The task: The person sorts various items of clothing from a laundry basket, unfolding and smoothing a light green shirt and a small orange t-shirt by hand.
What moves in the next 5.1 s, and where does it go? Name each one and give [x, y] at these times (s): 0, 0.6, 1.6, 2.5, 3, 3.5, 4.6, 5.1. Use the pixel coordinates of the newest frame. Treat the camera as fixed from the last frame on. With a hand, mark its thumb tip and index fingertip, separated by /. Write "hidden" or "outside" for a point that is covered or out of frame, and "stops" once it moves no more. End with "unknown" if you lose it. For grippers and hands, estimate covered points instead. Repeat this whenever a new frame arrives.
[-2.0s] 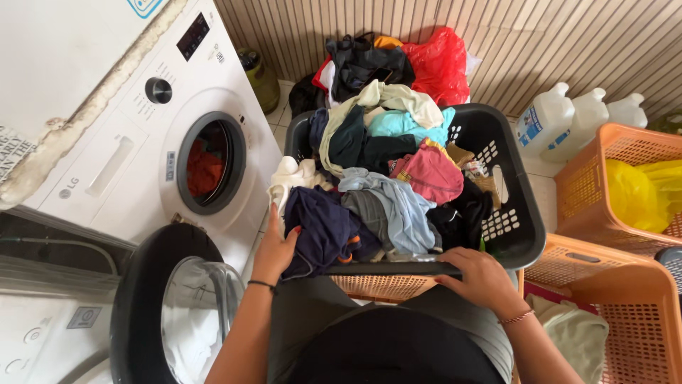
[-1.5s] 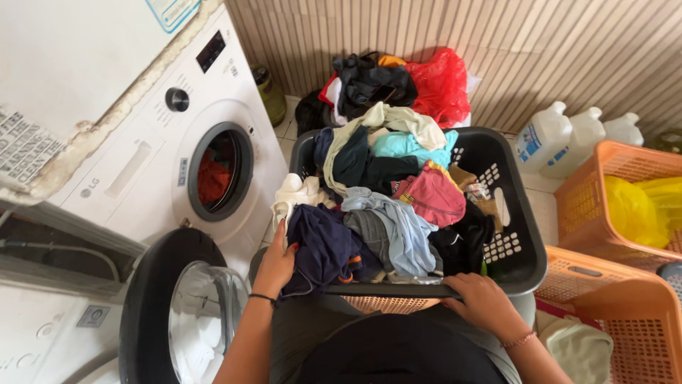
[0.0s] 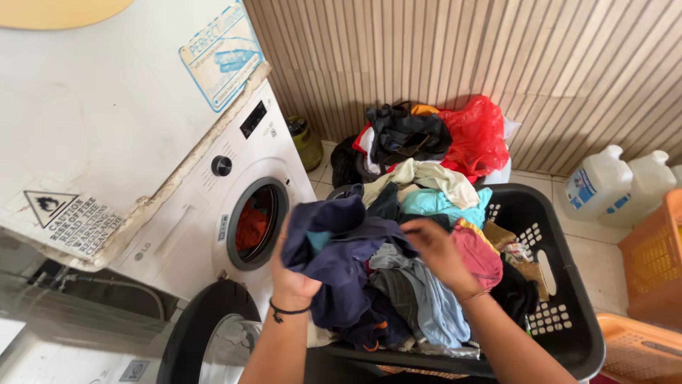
navy blue t-shirt with light blue print: [336, 251] [417, 244] [424, 255] [432, 246] [441, 260] [434, 268] [424, 282] [431, 276]
left hand: [292, 221]/[309, 204] [303, 244]/[316, 242] [351, 286]/[354, 281] [455, 286]/[457, 278] [434, 287]/[450, 273] [440, 296]/[441, 267] [439, 265]/[432, 237] [430, 277]/[423, 266]
right hand: [405, 247]/[403, 236] [517, 229]/[523, 213] [497, 303]/[493, 299] [458, 322]/[503, 287] [509, 301]/[492, 283] [481, 307]/[476, 290] [444, 283]/[453, 271] [462, 263]/[457, 268]

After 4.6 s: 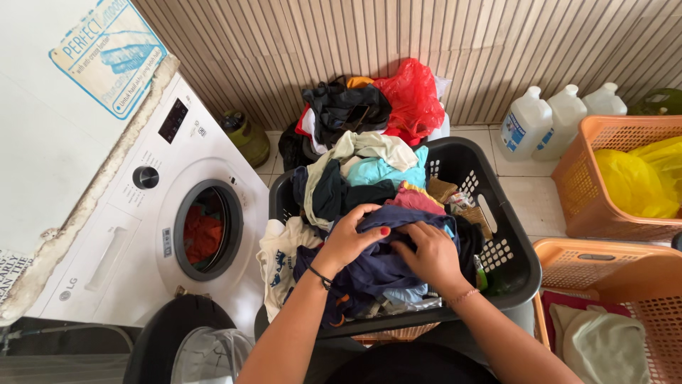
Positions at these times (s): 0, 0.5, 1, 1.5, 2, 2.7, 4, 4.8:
navy blue t-shirt with light blue print: [382, 251] [389, 244] [390, 249] [380, 251] [385, 267] [375, 262] stops
left hand: [388, 231]/[378, 206] [384, 244]/[375, 236] [385, 244]/[381, 245] [367, 231]/[369, 241] [375, 256]/[377, 260] [362, 246]/[363, 259] [373, 250]/[370, 255] [362, 235]/[364, 248]
right hand: [396, 247]/[402, 234] [413, 224]/[409, 230] [426, 227]/[421, 229] [394, 260]/[397, 248] [416, 242]/[398, 243] [410, 255]/[410, 248] [419, 262]/[413, 260] [404, 263]/[407, 251]

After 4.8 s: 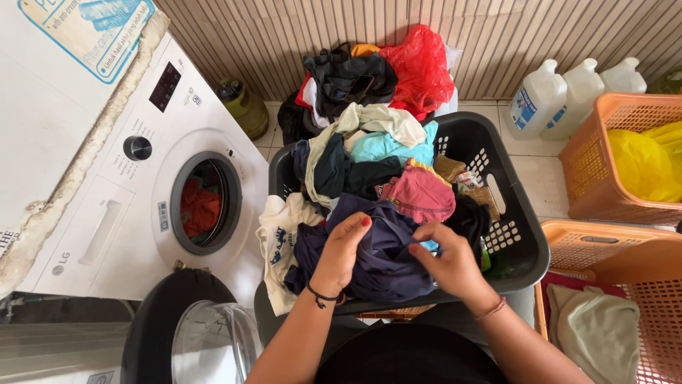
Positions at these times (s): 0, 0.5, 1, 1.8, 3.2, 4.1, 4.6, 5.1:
navy blue t-shirt with light blue print: [384, 251] [378, 250] [405, 246] [392, 240] [406, 231] [391, 243] [393, 249] [387, 250]
left hand: [368, 220]/[370, 233] [388, 235]/[392, 235] [368, 267]/[364, 227] [361, 247]/[356, 239] [363, 204]/[368, 206] [347, 228]/[352, 234] [384, 249]/[372, 239] [356, 230]/[357, 233]
right hand: [411, 250]/[416, 238] [399, 261]/[402, 249] [492, 214]/[491, 215] [410, 240]/[404, 229] [422, 237]/[423, 220] [390, 237]/[390, 232] [398, 216]/[400, 223] [388, 237]/[392, 227]

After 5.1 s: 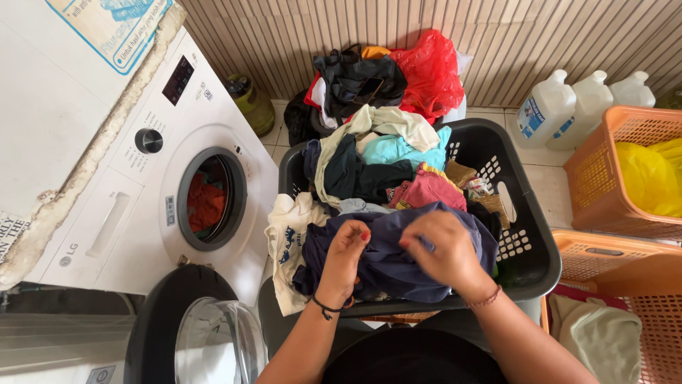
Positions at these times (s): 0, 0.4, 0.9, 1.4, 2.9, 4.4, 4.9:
navy blue t-shirt with light blue print: [400, 254] [398, 255] [401, 252] [388, 252] [402, 250] [363, 236] [361, 231]
left hand: [368, 232]/[369, 235] [370, 236]/[375, 239] [390, 264]/[387, 251] [338, 232]/[334, 220] [369, 231]/[366, 221] [304, 202]/[302, 195] [257, 202]/[249, 179]
right hand: [402, 241]/[407, 231] [399, 251]/[402, 246] [404, 249]/[405, 253] [428, 230]/[421, 222] [464, 223]/[460, 214] [436, 236]/[430, 230] [440, 265]/[439, 254]

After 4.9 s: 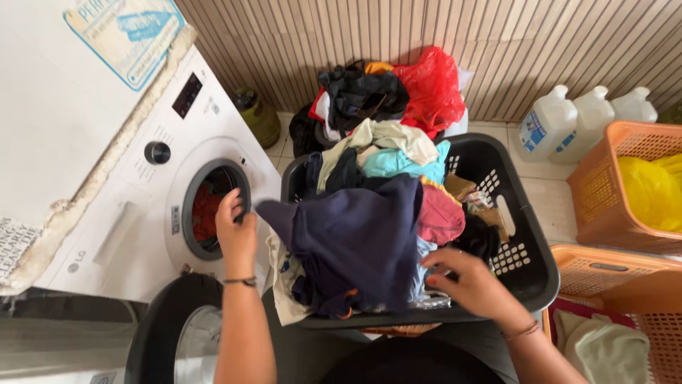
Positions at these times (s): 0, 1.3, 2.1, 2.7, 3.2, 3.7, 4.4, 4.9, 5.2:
navy blue t-shirt with light blue print: [357, 240] [334, 240] [349, 219] [387, 260] [381, 260] [372, 259] [376, 253] [400, 255] [405, 248]
left hand: [256, 210]/[249, 188] [273, 282]/[266, 286] [262, 226]/[264, 211] [338, 285]/[332, 266] [285, 253]/[278, 242] [294, 255]/[288, 247] [305, 232]/[302, 233] [390, 284]/[372, 234] [378, 251]/[378, 248]
right hand: [434, 274]/[433, 264] [411, 209]/[405, 202] [461, 156]/[449, 148] [506, 229]/[499, 219] [456, 210]/[456, 199] [466, 252]/[465, 240] [448, 275]/[448, 251] [453, 257]/[445, 249] [456, 243]/[463, 217]

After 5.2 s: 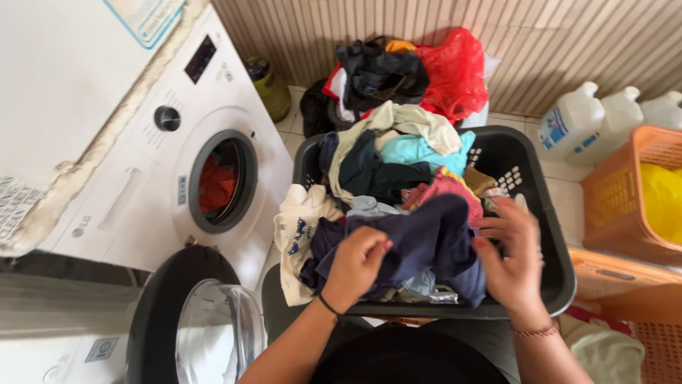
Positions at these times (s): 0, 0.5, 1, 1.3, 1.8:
navy blue t-shirt with light blue print: [421, 247] [422, 239] [355, 233] [283, 205] [231, 187]
left hand: [388, 246]/[388, 242] [393, 260]/[380, 223] [360, 261]/[353, 224] [297, 228]/[290, 212] [236, 205]/[233, 194]
right hand: [472, 245]/[483, 218] [455, 234]/[457, 213] [389, 242]/[386, 217] [374, 246]/[369, 215] unknown

